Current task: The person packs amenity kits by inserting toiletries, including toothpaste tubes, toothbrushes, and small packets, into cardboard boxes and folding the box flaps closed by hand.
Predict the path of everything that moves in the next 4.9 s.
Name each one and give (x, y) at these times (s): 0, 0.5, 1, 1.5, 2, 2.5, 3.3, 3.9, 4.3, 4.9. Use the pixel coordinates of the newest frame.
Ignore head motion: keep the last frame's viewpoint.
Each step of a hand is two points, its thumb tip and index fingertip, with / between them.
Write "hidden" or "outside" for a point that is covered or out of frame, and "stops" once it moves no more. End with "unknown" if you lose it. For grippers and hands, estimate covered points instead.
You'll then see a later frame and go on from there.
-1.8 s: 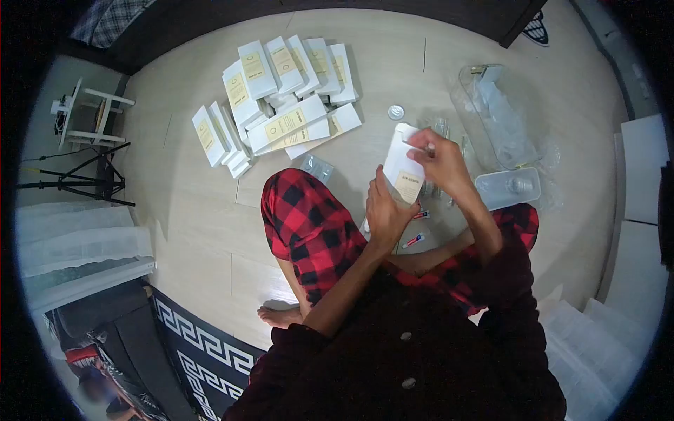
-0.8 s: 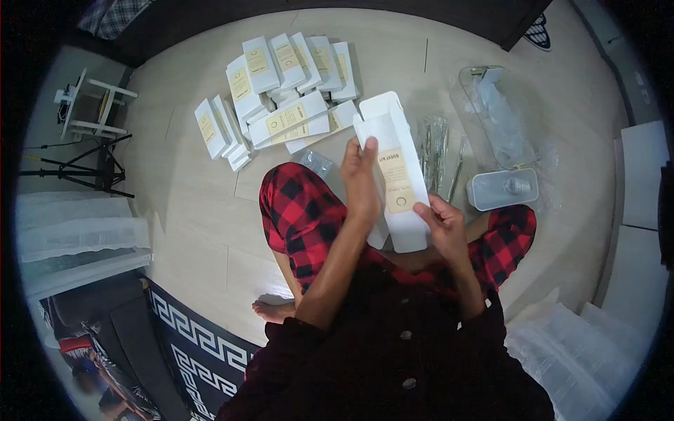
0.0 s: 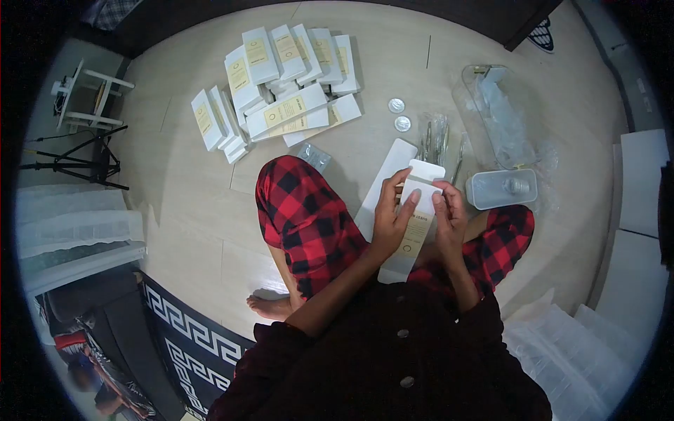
white cardboard kit box with yellow label: (413, 223) (423, 215) (427, 218) (426, 218) (415, 212) (413, 211) (403, 231) (352, 151) (362, 145) (372, 150)
small round wrapped soap: (402, 123) (402, 123) (402, 123) (402, 123) (402, 123) (402, 123) (402, 123) (397, 119) (373, 122) hidden
mini red and white toothpaste tube: hidden hidden hidden hidden hidden hidden hidden (394, 182) (394, 182) (421, 147)
left hand: (419, 195)/(409, 172) (439, 221)/(412, 174) (439, 232)/(413, 184) (441, 230)/(413, 183) (434, 216)/(398, 172) (428, 223)/(397, 173) (414, 208)/(397, 162) (369, 151)/(336, 134) (376, 153)/(347, 130) (379, 159)/(351, 133)
right hand: (437, 197)/(437, 181) (447, 194)/(447, 179) (431, 199)/(429, 185) (431, 196)/(429, 186) (422, 201)/(429, 183) (427, 186)/(424, 181) (429, 190)/(430, 174) (397, 123)/(401, 112) (372, 128)/(377, 122) (410, 154)/(420, 143)

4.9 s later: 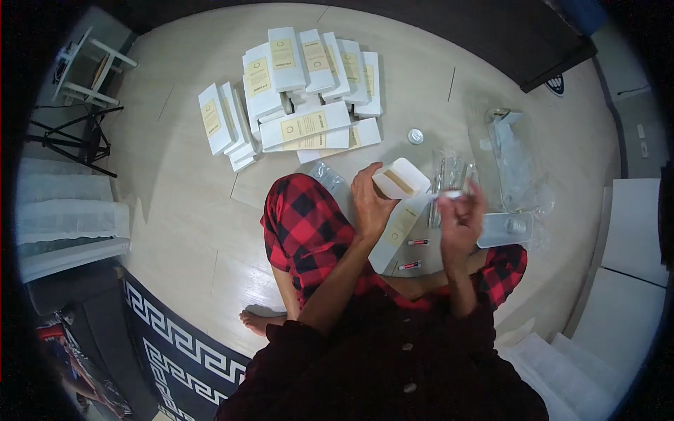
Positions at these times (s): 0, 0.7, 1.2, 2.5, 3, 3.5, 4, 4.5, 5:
white cardboard kit box with yellow label: (396, 185) (395, 184) (396, 184) (379, 203) (375, 179) (396, 181) (398, 190) stops
toothbrush in clear wrapper: (467, 177) (464, 190) (449, 165) hidden hidden hidden hidden hidden hidden
small clear plastic packet: (327, 178) (327, 178) (327, 178) (327, 172) (363, 170) (434, 170) (405, 170) (419, 179) (409, 171)
left hand: (400, 194)/(379, 165) (401, 193)/(377, 165) (406, 197)/(381, 164) (398, 228)/(350, 182) (394, 193)/(356, 166) (403, 197)/(381, 165) (407, 204)/(388, 168) stops
right hand: (442, 201)/(452, 192) (453, 199)/(458, 200) (417, 176)/(426, 161) (331, 178)/(331, 165) (382, 179)/(382, 169) (448, 178)/(448, 158) (413, 171)/(413, 161) (433, 181)/(428, 173) (422, 183)/(417, 170)

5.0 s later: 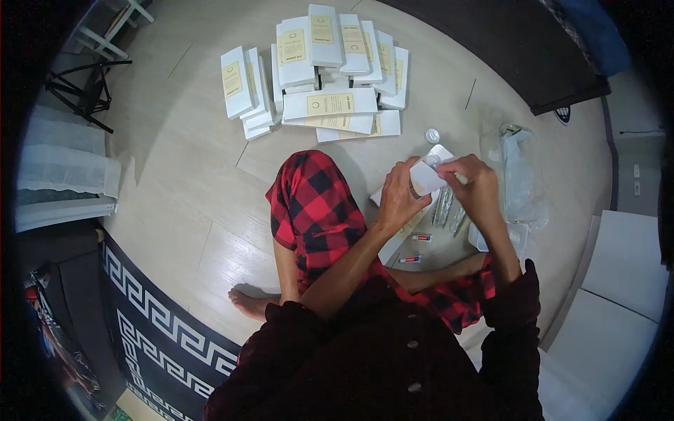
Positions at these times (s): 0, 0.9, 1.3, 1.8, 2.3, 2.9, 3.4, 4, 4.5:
white cardboard kit box with yellow label: (422, 179) (476, 182) (500, 190) (480, 180) (453, 182) (429, 181) (425, 180) (421, 181) (416, 175)
left hand: (425, 195)/(415, 156) (428, 187)/(411, 151) (419, 180)/(426, 157) (409, 172)/(415, 160) (429, 192)/(420, 151) (424, 194)/(419, 155) (424, 197)/(418, 158) (425, 199)/(418, 157) (422, 187)/(407, 148)
right hand: (448, 177)/(447, 164) (439, 184)/(455, 165) (449, 184)/(456, 169) (446, 171)/(451, 156) (431, 181)/(440, 166) (441, 165)/(441, 156) (438, 164)/(438, 159) (435, 159)/(437, 160) (428, 174)/(435, 160)

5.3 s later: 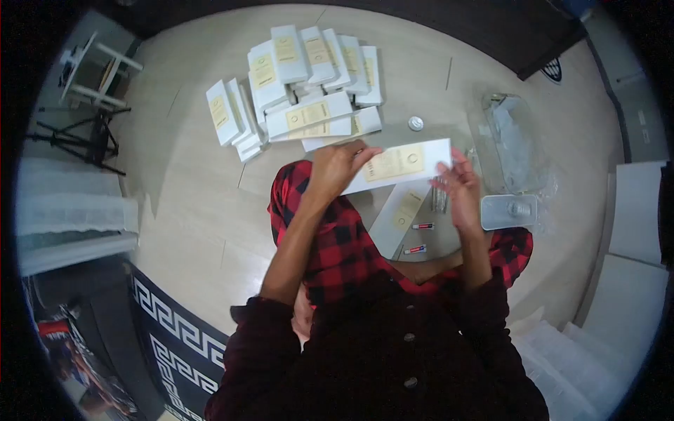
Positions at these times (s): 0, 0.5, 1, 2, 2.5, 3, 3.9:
white cardboard kit box with yellow label: (397, 164) (328, 135) (304, 111) (315, 113) stops
white cardboard kit box with yellow label: (402, 213) (402, 213) (403, 207) (437, 195) (443, 201) (429, 192) (416, 193)
left hand: (379, 156)/(367, 153) (334, 153)/(329, 143) (318, 102)/(317, 106) (460, 220)/(449, 192) (441, 195)/(438, 190) (425, 183)/(430, 179) (448, 200)/(424, 175)
right hand: (441, 165)/(444, 157) (439, 209)/(440, 198) (407, 203)/(424, 175) (458, 191)/(468, 168) (482, 182)/(467, 171) (424, 216)/(450, 187) (427, 223)/(429, 205)

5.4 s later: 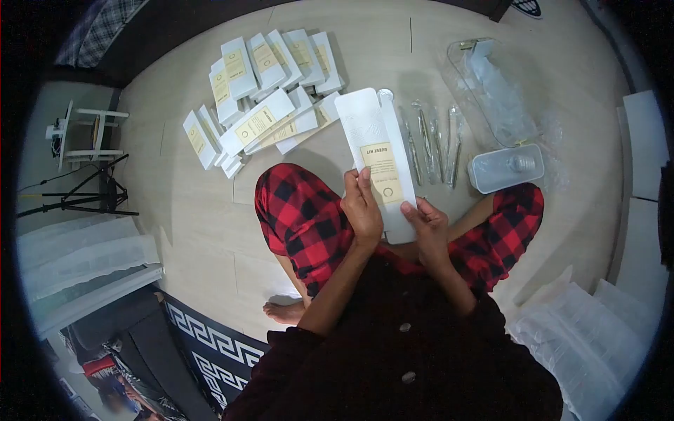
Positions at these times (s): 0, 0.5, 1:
white cardboard kit box with yellow label: (379, 168) (380, 191) (415, 210)
left hand: (364, 170)/(363, 175) (357, 150)/(364, 160) (391, 177)/(404, 185)
right hand: (405, 204)/(400, 198) (397, 226)/(397, 225) (439, 171)/(435, 177)

